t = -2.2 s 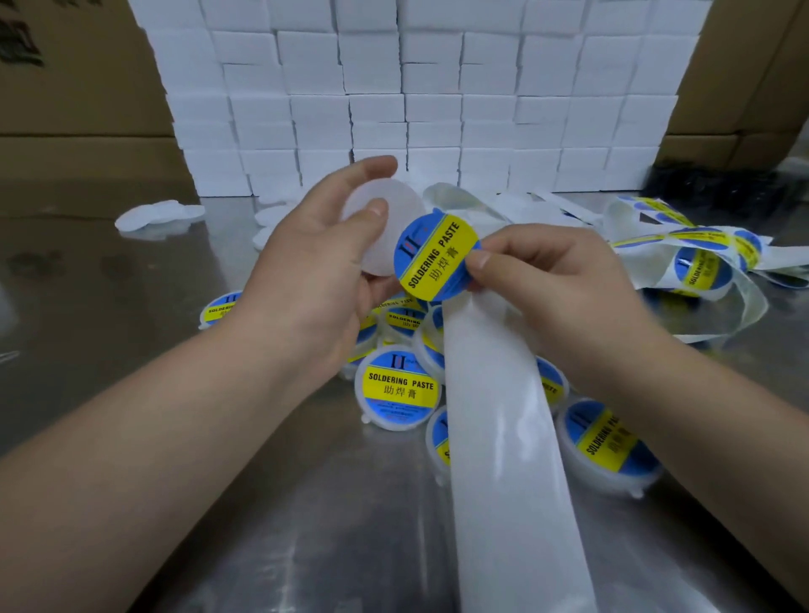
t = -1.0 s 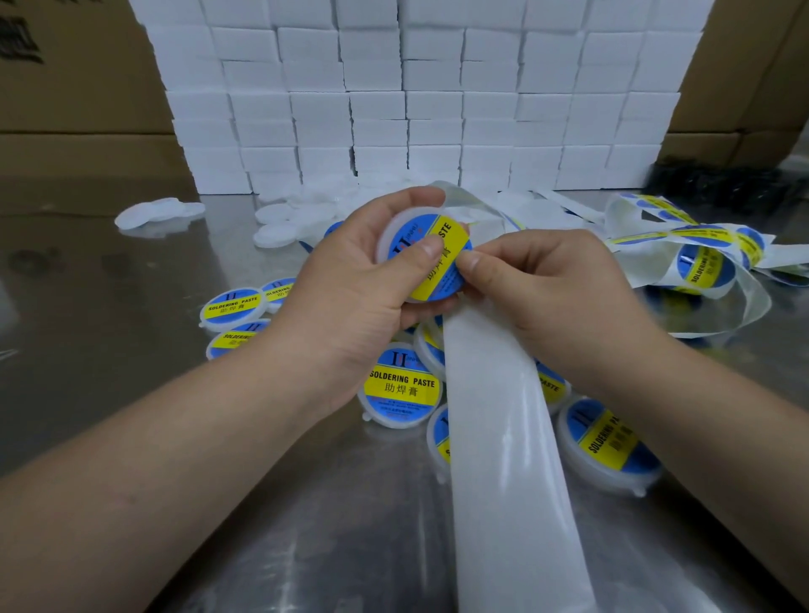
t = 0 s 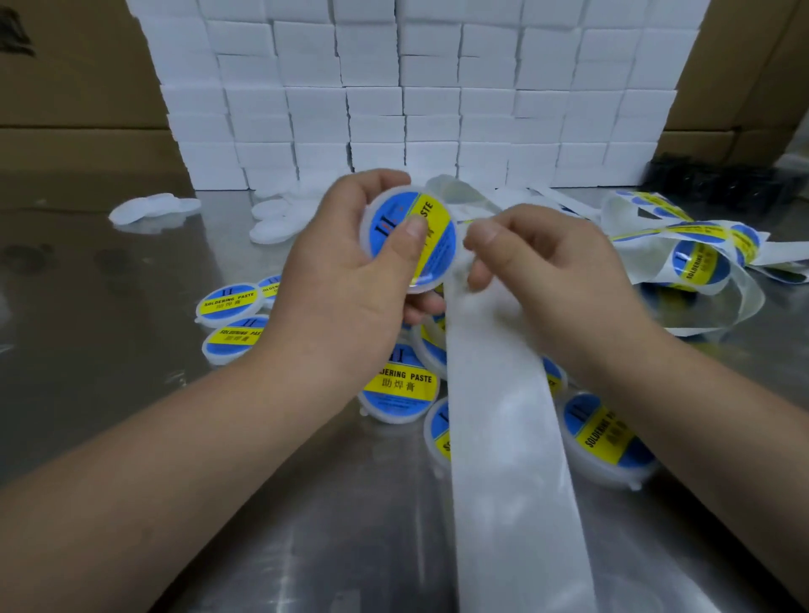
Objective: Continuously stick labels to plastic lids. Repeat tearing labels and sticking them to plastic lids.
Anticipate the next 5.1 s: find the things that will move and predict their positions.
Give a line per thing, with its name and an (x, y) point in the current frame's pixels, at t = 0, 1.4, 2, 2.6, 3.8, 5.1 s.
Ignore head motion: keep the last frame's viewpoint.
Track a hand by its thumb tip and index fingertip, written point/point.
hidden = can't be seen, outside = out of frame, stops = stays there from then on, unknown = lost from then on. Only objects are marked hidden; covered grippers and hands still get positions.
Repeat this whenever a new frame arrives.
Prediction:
white plastic lid: (408, 239) hidden hidden hidden (310, 325) hidden
round blue and yellow label: (412, 238) hidden hidden hidden (310, 323) hidden
round blue and yellow label: hidden hidden hidden (530, 184) (492, 221) (453, 248)
long strip of round labels: (487, 297) (465, 263) (479, 254) (529, 226) (498, 245) (478, 285)
length of empty white backing paper: (509, 449) (475, 433) (474, 426) (538, 438) (535, 417) (514, 448)
left hand: (423, 202)/(424, 179) (409, 224)/(421, 204) (465, 269)/(468, 208) (454, 244)/(447, 207) (292, 204)/(282, 231) (465, 274)/(446, 244)
right hand: (456, 224)/(462, 268) (491, 264)/(454, 219) (499, 179)/(448, 251) (514, 251)/(493, 188) (505, 247)/(469, 227) (454, 267)/(441, 277)

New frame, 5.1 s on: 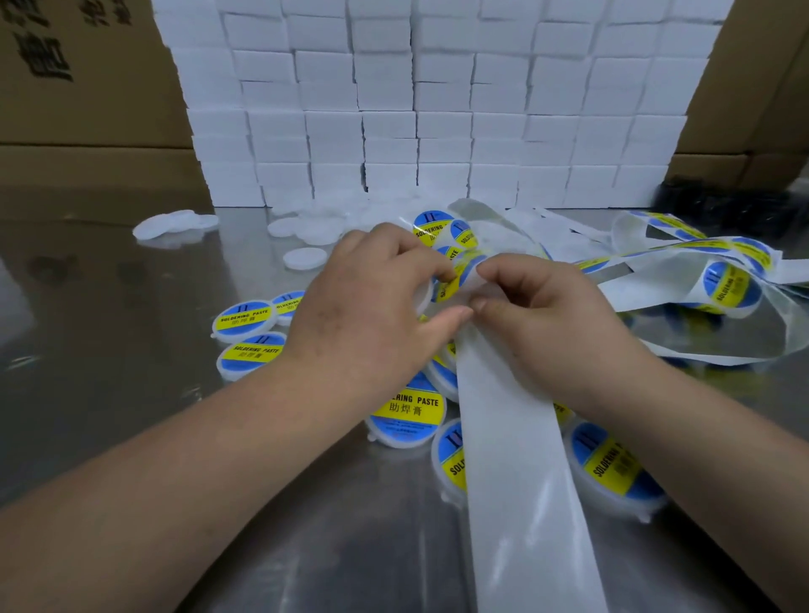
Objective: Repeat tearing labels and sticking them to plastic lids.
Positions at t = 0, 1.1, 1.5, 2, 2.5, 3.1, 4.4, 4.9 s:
white plastic lid: hidden (369, 257) (378, 261) (388, 251) (401, 269) (417, 275) (426, 288) (439, 308)
round blue and yellow label: (463, 273) (437, 235) (464, 259) (454, 259) (434, 267) (427, 274) (429, 288) (440, 307)
long strip of round labels: (487, 310) (505, 280) (504, 292) (498, 313) (491, 321) (491, 328) (481, 331) (490, 350)
length of empty white backing paper: (521, 474) (550, 459) (541, 459) (532, 457) (526, 464) (526, 465) (507, 475) (519, 481)
left hand: (474, 299)/(456, 269) (424, 231)/(406, 260) (457, 265)/(420, 252) (377, 200)/(399, 175) (388, 219)/(438, 215) (436, 247)/(453, 221) (447, 240)/(459, 238) (439, 247)/(456, 279)
right hand: (463, 291)/(450, 302) (524, 278)/(481, 281) (491, 231)/(481, 270) (477, 259)/(474, 286) (460, 277)/(448, 280) (456, 280)/(446, 292) (465, 269)/(443, 293) (461, 270)/(489, 333)

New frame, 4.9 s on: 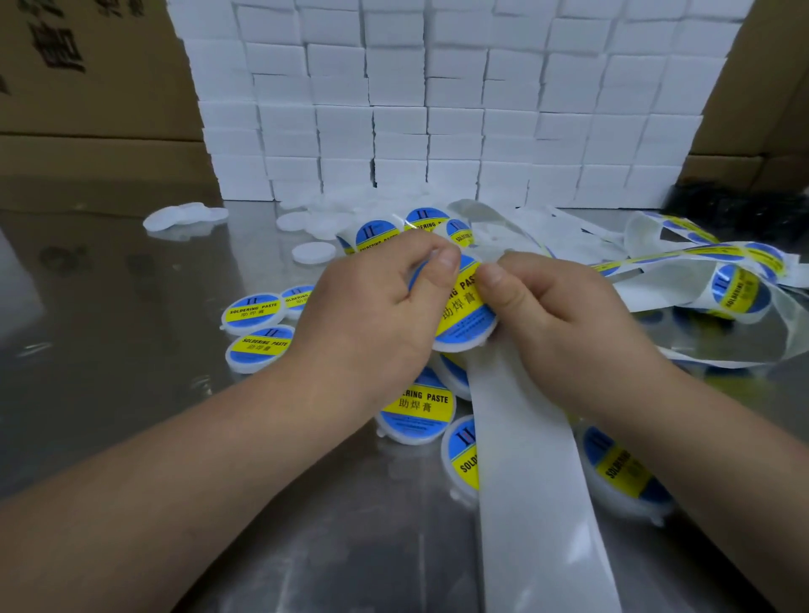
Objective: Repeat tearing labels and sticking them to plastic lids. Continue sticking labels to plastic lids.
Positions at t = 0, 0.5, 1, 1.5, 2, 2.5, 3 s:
white plastic lid: (454, 303) (420, 325) (411, 332) (398, 342) stops
round blue and yellow label: (455, 302) (421, 322) (411, 329) (398, 339) stops
round blue and yellow label: hidden hidden hidden hidden hidden (495, 268) (494, 312)
long strip of round labels: (503, 348) (506, 286) (477, 295) (467, 256) (469, 241) (490, 217) (493, 230)
length of empty white backing paper: (531, 480) (534, 459) (507, 454) (490, 434) (483, 420) (470, 453) (530, 479)
left hand: (454, 242)/(470, 275) (406, 276)/(416, 271) (450, 258)/(468, 236) (402, 196)/(466, 213) (352, 173)/(469, 225) (456, 229)/(465, 306) (415, 206)/(421, 189)
right hand: (476, 266)/(502, 330) (515, 271)/(495, 262) (494, 296)/(461, 268) (499, 301)/(485, 286) (538, 207)/(483, 290) (499, 252)/(471, 215) (505, 289)/(505, 293)

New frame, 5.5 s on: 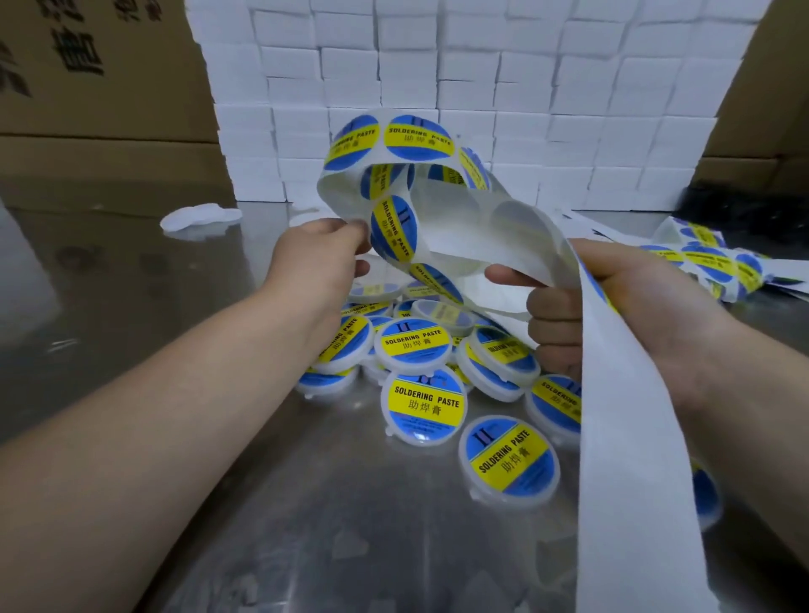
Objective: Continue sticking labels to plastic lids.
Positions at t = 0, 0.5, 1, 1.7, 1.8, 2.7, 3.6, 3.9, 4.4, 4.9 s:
round blue and yellow label: hidden (525, 276) (512, 262) hidden hidden hidden (586, 311) (580, 316) (552, 298) hidden
long strip of round labels: (506, 221) (491, 217) (479, 231) (477, 245) (480, 246) (501, 243) (484, 271) (486, 266) (470, 253) (474, 228)
length of empty white backing paper: hidden (565, 464) (546, 468) (529, 492) (521, 499) (563, 524) hidden hidden hidden hidden
left hand: (368, 220)/(376, 231) (378, 218)/(353, 197) (517, 305)/(497, 334) (508, 292)/(495, 324) (506, 296)/(492, 329) (550, 314)/(548, 343) (384, 265)/(407, 270) (391, 250)/(395, 261) (375, 204)/(395, 212) (414, 224)/(400, 132)

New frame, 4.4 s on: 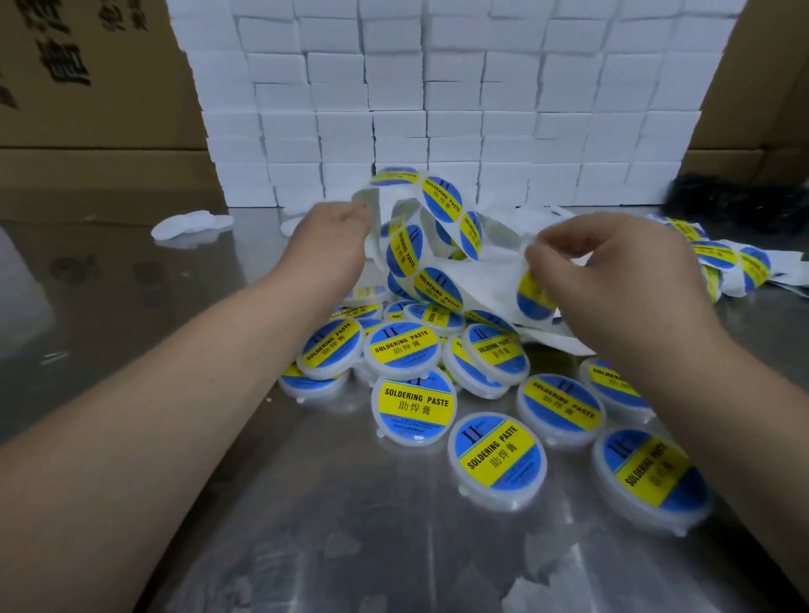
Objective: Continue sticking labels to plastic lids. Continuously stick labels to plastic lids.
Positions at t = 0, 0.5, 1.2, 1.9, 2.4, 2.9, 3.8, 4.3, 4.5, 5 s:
white plastic lid: hidden hidden hidden hidden hidden hidden (378, 188) (415, 241) (401, 230) (402, 255)
round blue and yellow label: (536, 294) hidden hidden (455, 258) (479, 281) (491, 284) (489, 274) (483, 296) (473, 296) (450, 265)
long strip of round labels: (455, 253) (457, 229) (467, 238) (464, 179) (470, 234) (484, 245) (485, 235) (479, 254) (473, 252) (493, 231)
left hand: (362, 207)/(382, 214) (400, 227)/(382, 136) (395, 196)/(364, 84) (459, 211)/(459, 238) (450, 235)/(448, 272) (333, 223)/(349, 222) (390, 199)/(373, 189) (376, 225)/(407, 213) (381, 222)/(401, 163) (409, 250)/(391, 257)
right hand: (535, 240)/(542, 259) (459, 329)/(405, 314) (465, 289)/(456, 287) (570, 161)/(576, 129) (479, 268)/(479, 285) (496, 262)/(495, 270) (485, 244)/(477, 255) (470, 268)/(472, 281) (466, 274)/(458, 273) (478, 252)/(486, 269)

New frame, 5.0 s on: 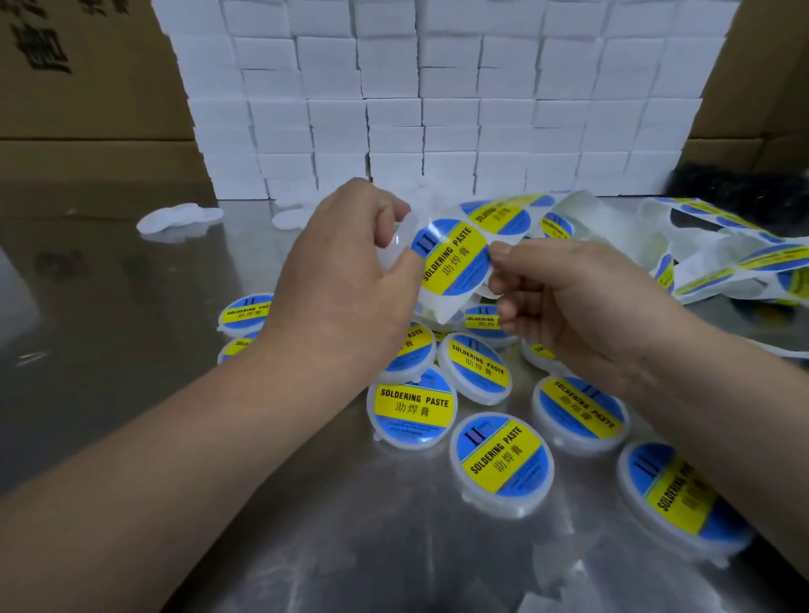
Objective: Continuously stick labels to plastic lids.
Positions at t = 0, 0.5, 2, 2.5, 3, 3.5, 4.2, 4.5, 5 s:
white plastic lid: (399, 246) (413, 271) hidden (375, 246) (364, 240) (372, 240) (382, 240) (410, 247) (428, 263)
round blue and yellow label: (450, 257) (448, 255) (395, 218) (437, 245) (468, 238) (473, 237) (472, 246) (445, 265) (437, 263)
long strip of round labels: (496, 220) (499, 215) (527, 207) (580, 212) (581, 212) (585, 210) (526, 219) (513, 226) (509, 231)
left hand: (406, 242)/(388, 249) (465, 259)/(446, 238) (367, 195)/(381, 199) (415, 224)/(422, 245) (445, 224)/(398, 240) (460, 261)/(383, 235) (375, 227)/(386, 210) (394, 236)/(421, 197) (413, 207)/(440, 199)
right hand: (480, 244)/(488, 261) (476, 248)/(491, 283) (508, 229)/(504, 246) (563, 239)/(680, 127) (524, 251)/(476, 267) (497, 234)/(491, 263) (504, 242)/(488, 261) (484, 267)/(471, 288) (468, 262)/(470, 292)

